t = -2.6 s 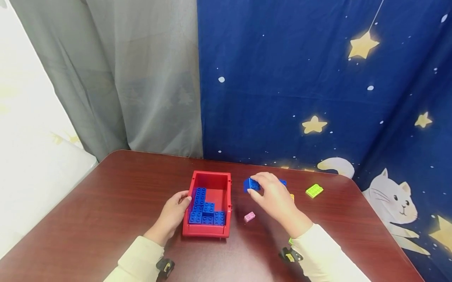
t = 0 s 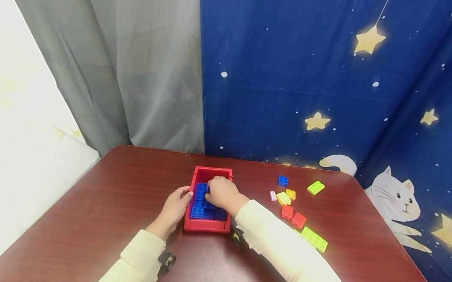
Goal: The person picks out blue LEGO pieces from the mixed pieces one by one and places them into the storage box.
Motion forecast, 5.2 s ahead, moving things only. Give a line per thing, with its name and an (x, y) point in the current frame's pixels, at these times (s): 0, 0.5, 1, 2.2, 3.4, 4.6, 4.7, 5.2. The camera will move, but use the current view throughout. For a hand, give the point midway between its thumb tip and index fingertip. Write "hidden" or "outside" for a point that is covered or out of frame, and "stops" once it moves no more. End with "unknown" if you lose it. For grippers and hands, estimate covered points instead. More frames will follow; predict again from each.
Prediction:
right hand: (203, 193) (202, 195) (201, 194) (208, 192) (260, 177) (276, 179) stops

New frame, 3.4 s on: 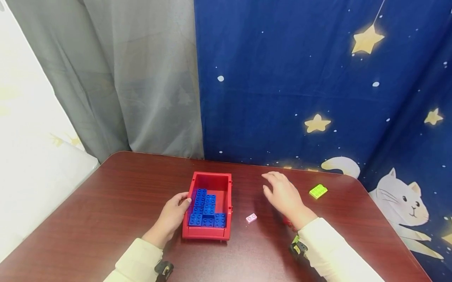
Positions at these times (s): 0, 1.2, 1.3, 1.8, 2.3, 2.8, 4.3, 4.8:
square blue LEGO brick: hidden (283, 183) (283, 182) (283, 183) (281, 182) (282, 183) (278, 179) (267, 177)
right hand: (260, 182) (277, 183) (277, 183) (277, 183) (277, 184) (277, 185) (271, 181) (260, 178)

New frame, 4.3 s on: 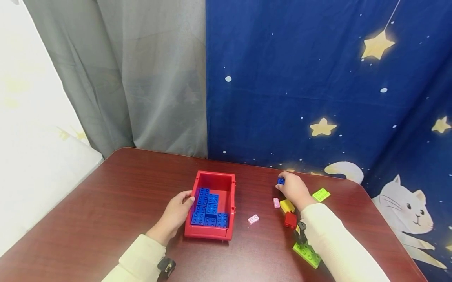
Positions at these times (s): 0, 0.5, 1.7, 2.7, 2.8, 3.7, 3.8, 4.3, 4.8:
square blue LEGO brick: (281, 181) (271, 178) (231, 181) (216, 185) (216, 184) (212, 187) (212, 187) (211, 188) hidden
right hand: (274, 183) (263, 179) (223, 182) (208, 184) (207, 185) (204, 188) (204, 188) (204, 191) (204, 192)

